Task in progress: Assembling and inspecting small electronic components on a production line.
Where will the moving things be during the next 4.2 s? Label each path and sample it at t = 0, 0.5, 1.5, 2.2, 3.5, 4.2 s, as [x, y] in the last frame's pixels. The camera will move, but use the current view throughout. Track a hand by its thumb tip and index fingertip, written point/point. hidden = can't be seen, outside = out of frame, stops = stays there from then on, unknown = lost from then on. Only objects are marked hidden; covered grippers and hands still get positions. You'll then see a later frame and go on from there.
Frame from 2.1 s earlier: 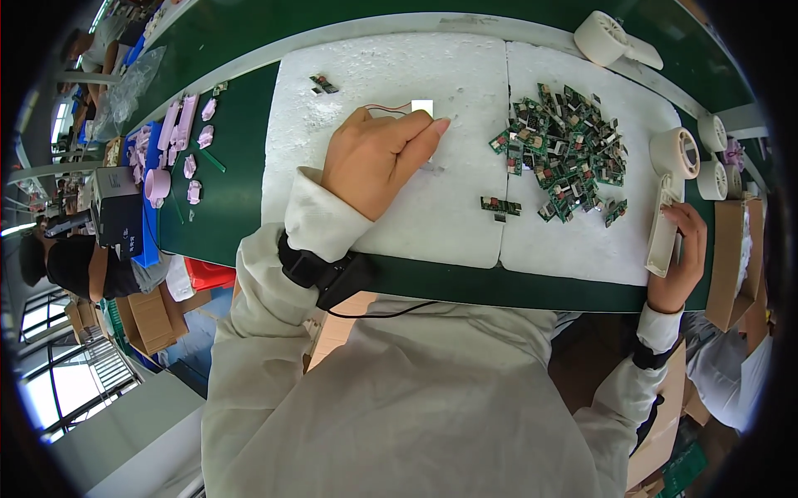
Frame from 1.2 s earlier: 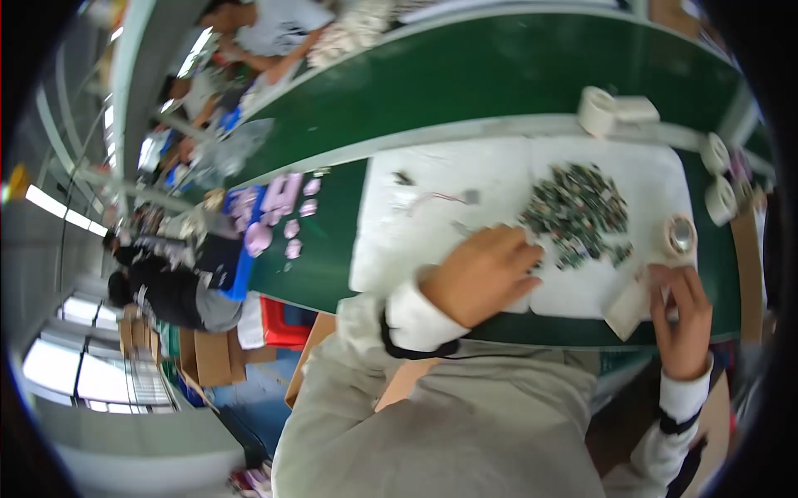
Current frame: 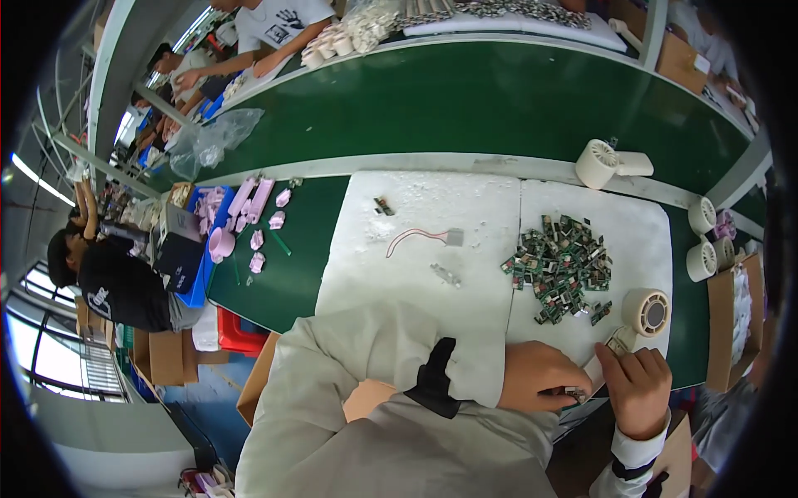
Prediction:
cream handheld fan housing: [627, 334] [626, 336] [614, 337] [606, 350] [609, 358] [602, 368]
small green circuit board: [572, 393] [561, 391] [566, 330] [567, 335] [581, 348] [582, 362]
left hand: [568, 404]/[584, 395] [558, 400]/[579, 391] [563, 345]/[577, 317] [567, 354]/[582, 323] [575, 356]/[591, 339] [571, 365]/[591, 357]
right hand: [611, 375]/[607, 346] [608, 373]/[610, 346] [596, 353]/[598, 343] [590, 361]/[597, 352] [594, 367]/[601, 357] [592, 371]/[595, 363]

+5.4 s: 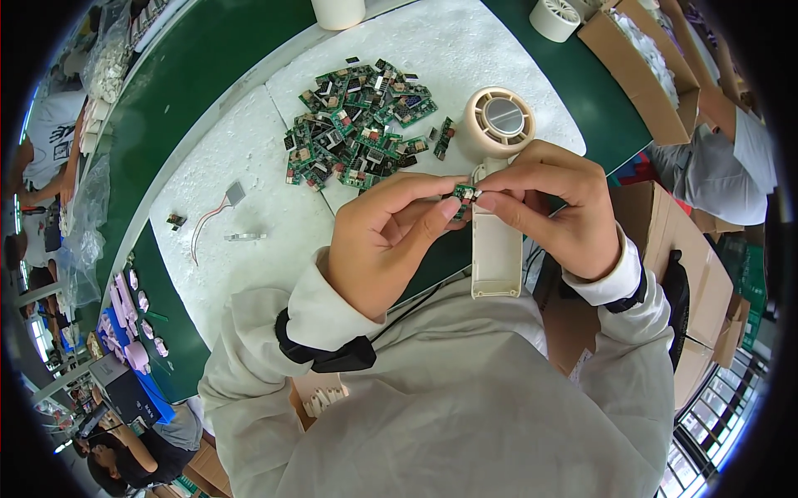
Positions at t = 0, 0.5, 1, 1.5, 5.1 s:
cream handheld fan housing: [497, 187] [493, 177] [501, 173] [420, 72] outside
small green circuit board: [464, 198] [471, 189] [513, 142] hidden outside
stack of green circuit board panels: hidden hidden [133, 22] [133, 22] [157, 22]
left hand: [448, 214]/[462, 181] [444, 212]/[462, 177] [489, 201]/[486, 134] [325, 60]/[379, 57] [145, 39]/[139, 38]
right hand: [492, 206]/[488, 189] [490, 203]/[491, 190] [514, 168]/[520, 168] [572, 116]/[557, 119] [523, 195]/[525, 170]

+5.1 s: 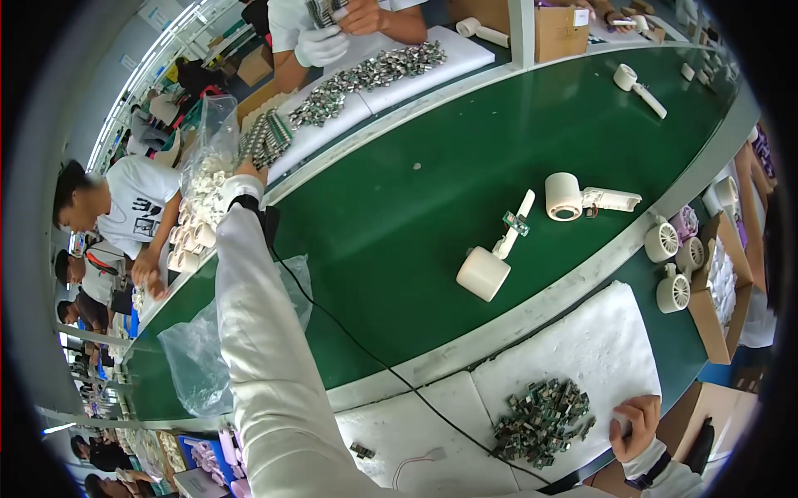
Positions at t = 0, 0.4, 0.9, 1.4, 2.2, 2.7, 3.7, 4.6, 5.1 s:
stack of green circuit board panels: [266, 139] [263, 145] [335, 181] [650, 445] [530, 375] [475, 417] [488, 386] [502, 416] [466, 395]
left hand: [257, 165]/[249, 159] [228, 152]/[228, 151] [238, 214]/[249, 197] outside [507, 476]/[514, 432] [447, 494]/[485, 440] [471, 450]/[494, 418] [457, 471]/[522, 433] [454, 473]/[497, 423]
right hand: [614, 424]/[620, 411] [612, 422]/[618, 408] [627, 407]/[626, 385] [708, 414]/[650, 426] [614, 408]/[530, 397] [577, 436]/[473, 426] [571, 397]/[481, 398] [595, 435]/[508, 443] [595, 440]/[521, 427]

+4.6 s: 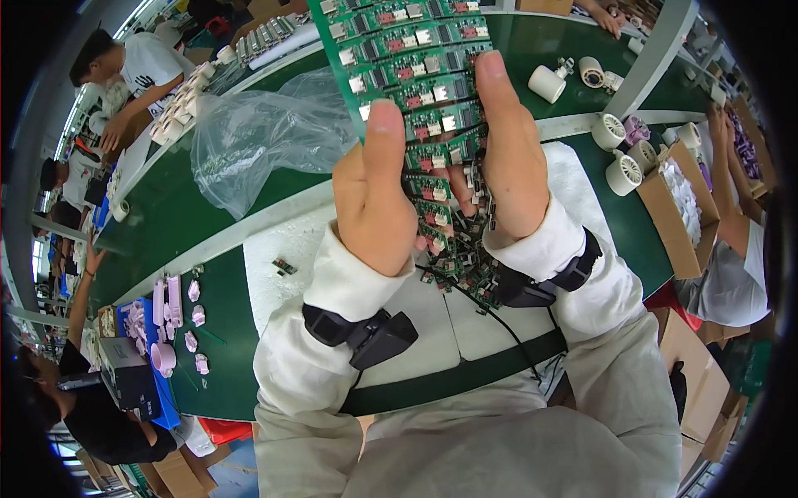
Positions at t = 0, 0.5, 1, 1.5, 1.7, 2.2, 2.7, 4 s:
stack of green circuit board panels: [418, 93] [412, 109] [474, 102] [497, 108] [504, 113] [499, 109] [474, 121] [491, 65]
left hand: [363, 88]/[449, 158] [359, 78]/[418, 126] [355, 220]/[350, 218] [346, 256]/[348, 246] [359, 268]/[359, 255] [368, 400]/[368, 379] [372, 293]/[356, 262] [214, 285]/[203, 279]
right hand: [495, 42]/[422, 106] [487, 26]/[423, 46] [570, 2]/outside [612, 4]/outside outside [606, 9]/outside [573, 5]/[492, 2] [555, 16]/[496, 34]

